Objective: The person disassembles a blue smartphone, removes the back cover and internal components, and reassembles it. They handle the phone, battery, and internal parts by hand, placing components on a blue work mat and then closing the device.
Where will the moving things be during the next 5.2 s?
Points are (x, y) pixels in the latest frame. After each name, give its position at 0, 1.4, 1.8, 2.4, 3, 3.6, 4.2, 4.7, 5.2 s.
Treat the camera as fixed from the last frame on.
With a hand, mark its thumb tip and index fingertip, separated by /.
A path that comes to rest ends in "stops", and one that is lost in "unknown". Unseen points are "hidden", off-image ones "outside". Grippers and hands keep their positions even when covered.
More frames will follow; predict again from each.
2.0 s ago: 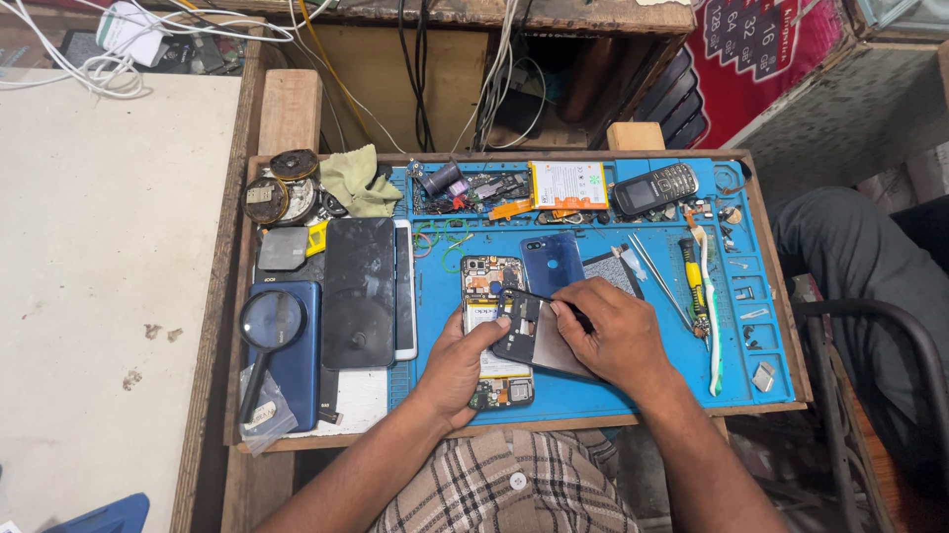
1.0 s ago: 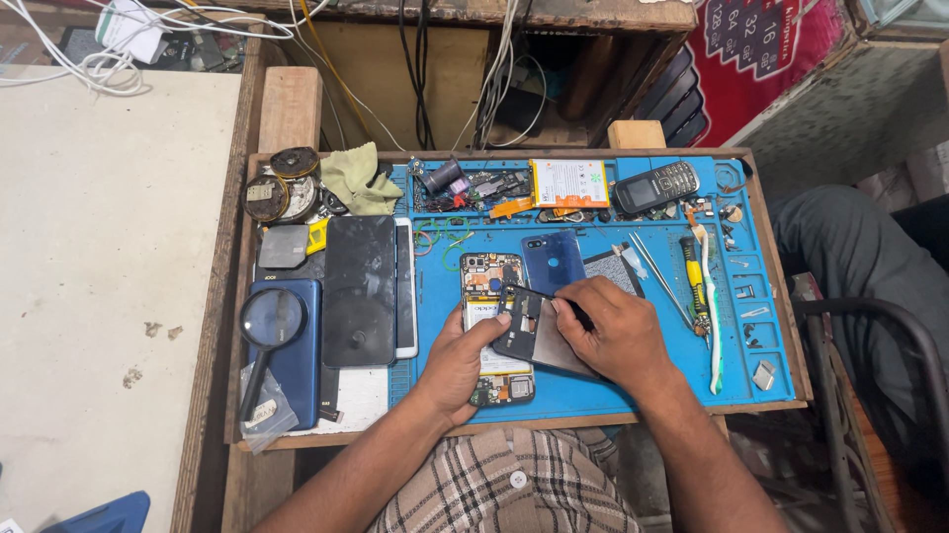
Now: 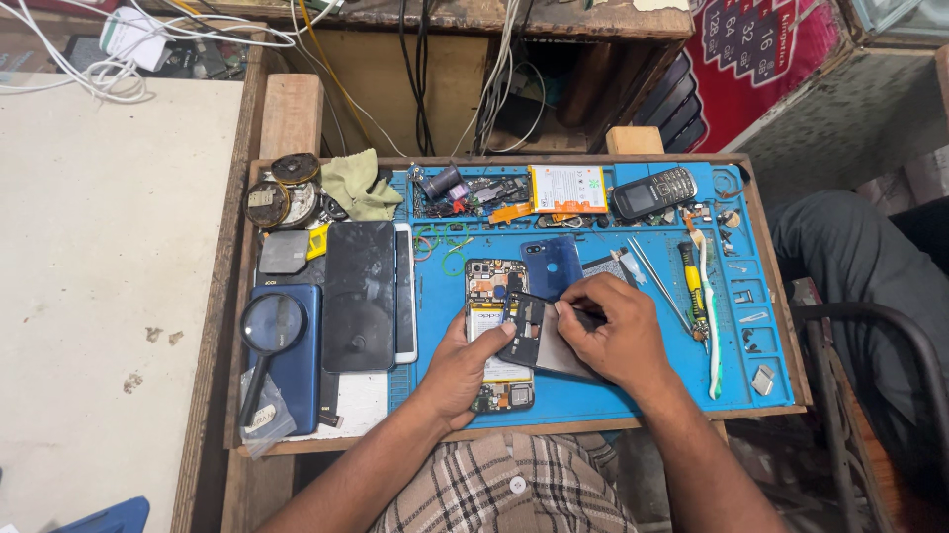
opened smartphone body with battery: (497, 335) (486, 329) (478, 322) (490, 332) (491, 333) (486, 327) (523, 295) (516, 309) (496, 308)
phone mid-frame with grey sheet: (555, 339) (562, 327) (599, 296) (582, 309) (582, 307) (591, 315) stops
left hand: (512, 325)/(512, 305) (491, 315)/(508, 295) (471, 310)/(496, 283) (488, 328)/(504, 295) (481, 328)/(513, 294) (441, 291)/(515, 290) (515, 362)/(518, 295) (490, 282)/(481, 242) (493, 262)/(489, 241)
right hand: (559, 307)/(566, 298) (590, 381)/(583, 292) (616, 354)/(626, 273) (588, 364)/(601, 276) (587, 364)/(607, 270) (503, 409)/(513, 351) (539, 354)/(544, 305) (529, 366)/(531, 317) (511, 371)/(514, 322)

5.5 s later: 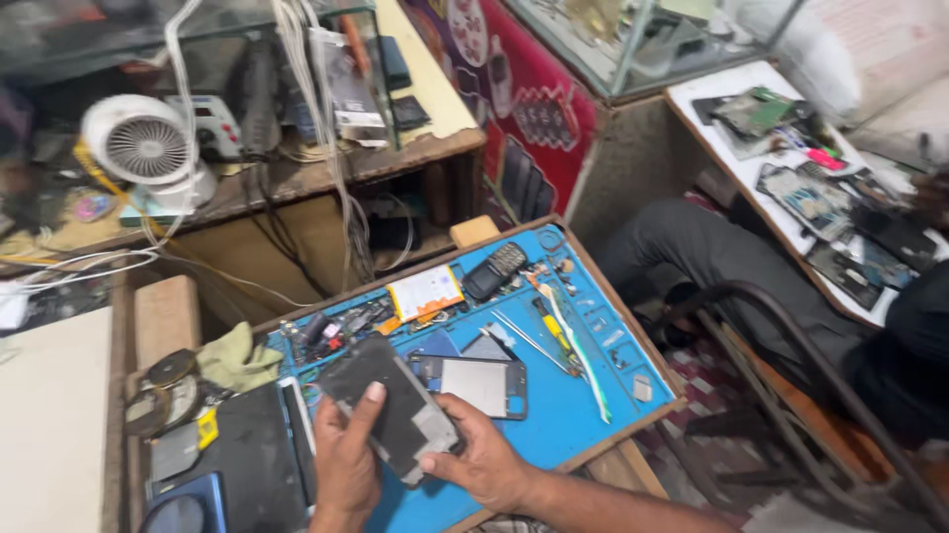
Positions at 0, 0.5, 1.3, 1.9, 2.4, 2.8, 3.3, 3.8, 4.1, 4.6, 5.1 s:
opened smartphone body with battery: (389, 407) (399, 415) (409, 412) (417, 395) (402, 407) (381, 430) (377, 431) (379, 430) (354, 431) (420, 406) (451, 362)
left hand: (375, 392)/(373, 372) (376, 401)/(377, 380) (376, 407)/(385, 382) (414, 422)/(385, 397) (415, 416)/(389, 392) (345, 428)/(353, 376) (324, 418)/(392, 382) (324, 419)/(390, 381) (351, 433)/(347, 381) (428, 409)/(387, 376) (427, 418)/(444, 376)
right hand: (422, 462)/(413, 409) (427, 460)/(422, 411) (432, 451)/(432, 405) (439, 438)/(440, 394) (424, 441)/(423, 405) (415, 526)/(411, 439) (423, 493)/(414, 430) (420, 494)/(406, 431) (477, 396)/(480, 338) (459, 472)/(456, 417) (517, 387)/(510, 351)

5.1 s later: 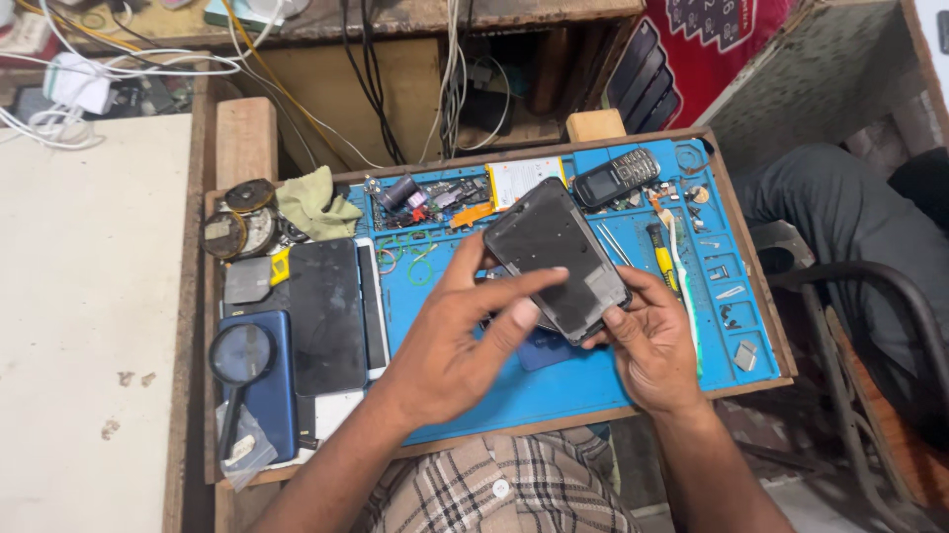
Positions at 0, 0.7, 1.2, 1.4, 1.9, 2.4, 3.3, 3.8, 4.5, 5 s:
opened smartphone body with battery: (556, 261) (546, 287) (525, 298) (565, 306) (606, 280) (618, 290) (616, 296) (607, 297) (557, 299) (547, 300)
left hand: (537, 315)/(559, 273) (503, 258)/(499, 241) (479, 270)/(486, 266) (513, 272)/(517, 273) (520, 249)/(530, 262) (555, 298)/(553, 285) (570, 310)/(585, 275) (560, 320)/(574, 277) (504, 323)/(518, 320) (472, 305)/(467, 279)
right hand: (613, 310)/(613, 268) (606, 315)/(592, 281) (573, 339)/(591, 265) (574, 368)/(594, 277) (642, 328)/(618, 275) (671, 322)/(607, 276) (672, 326)/(603, 281) (648, 334)/(605, 288) (567, 347)/(566, 291) (566, 346)/(555, 292)

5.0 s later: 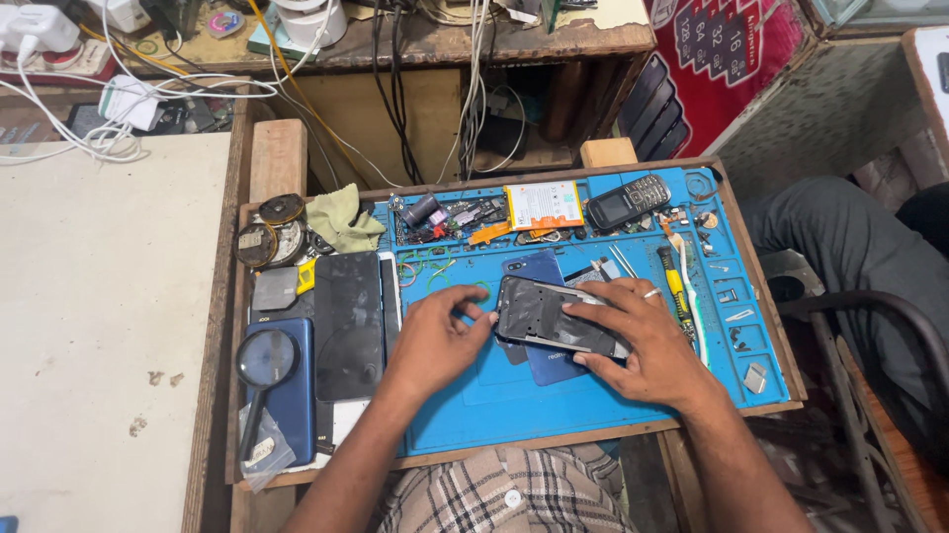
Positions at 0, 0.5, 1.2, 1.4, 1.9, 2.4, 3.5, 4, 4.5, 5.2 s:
opened smartphone body with battery: (560, 317) (556, 318) (557, 314) (554, 315) (552, 317) (549, 324) (553, 329) (536, 333) (543, 330) (551, 341)
phone mid-frame with grey sheet: (560, 321) (554, 323) (556, 319) (553, 320) (557, 321) (557, 327) (553, 331) (532, 335) (550, 329) (568, 340)
left hand: (488, 319)/(483, 294) (487, 320)/(492, 291) (498, 321)/(494, 290) (504, 312)/(492, 285) (515, 304)/(510, 287) (494, 313)/(493, 281) (511, 340)/(517, 325) (520, 347)/(526, 330) (512, 346)/(519, 328) (499, 353)/(506, 342)
right hand: (579, 362)/(569, 309) (572, 362)/(565, 307) (571, 363)/(564, 303) (565, 363)/(564, 305) (559, 369)/(570, 303) (615, 325)/(604, 303) (609, 339)/(611, 324) (564, 357)/(547, 335) (571, 348)/(575, 325) (618, 348)/(606, 335)

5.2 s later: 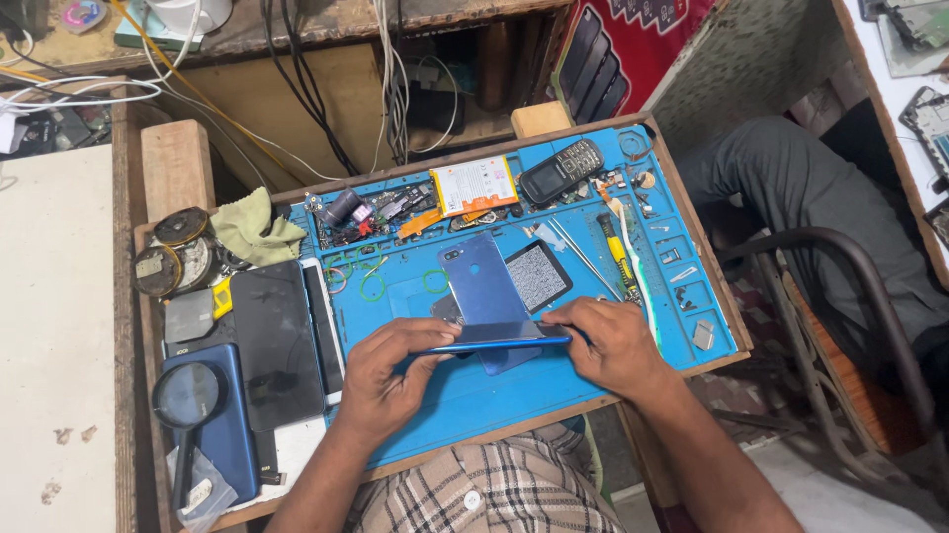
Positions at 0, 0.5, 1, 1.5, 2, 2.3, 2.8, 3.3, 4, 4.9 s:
opened smartphone body with battery: (494, 333) (493, 336) (505, 356) (484, 355) (488, 347) (486, 351) (476, 355) (475, 357) (477, 355) (488, 355)
phone mid-frame with grey sheet: (494, 343) (493, 351) (505, 357) (484, 355) (485, 356) (485, 357) (474, 363) (474, 367) (472, 366) (485, 362)
left hand: (439, 354)/(444, 342) (441, 354)/(439, 347) (454, 387)/(456, 344) (420, 328)/(424, 298) (429, 334)/(440, 316) (437, 354)/(443, 330) (440, 364)/(444, 347) (441, 366)/(443, 350) (443, 368)/(445, 354) (432, 350)/(436, 335)
right hand: (565, 328)/(551, 317) (563, 329)/(550, 319) (555, 338)/(555, 324) (559, 339)/(540, 317) (506, 355)/(507, 339) (508, 366)/(515, 352) (505, 376)/(510, 362) (479, 382)/(488, 364) (479, 381)/(488, 370) (511, 371)/(518, 356)

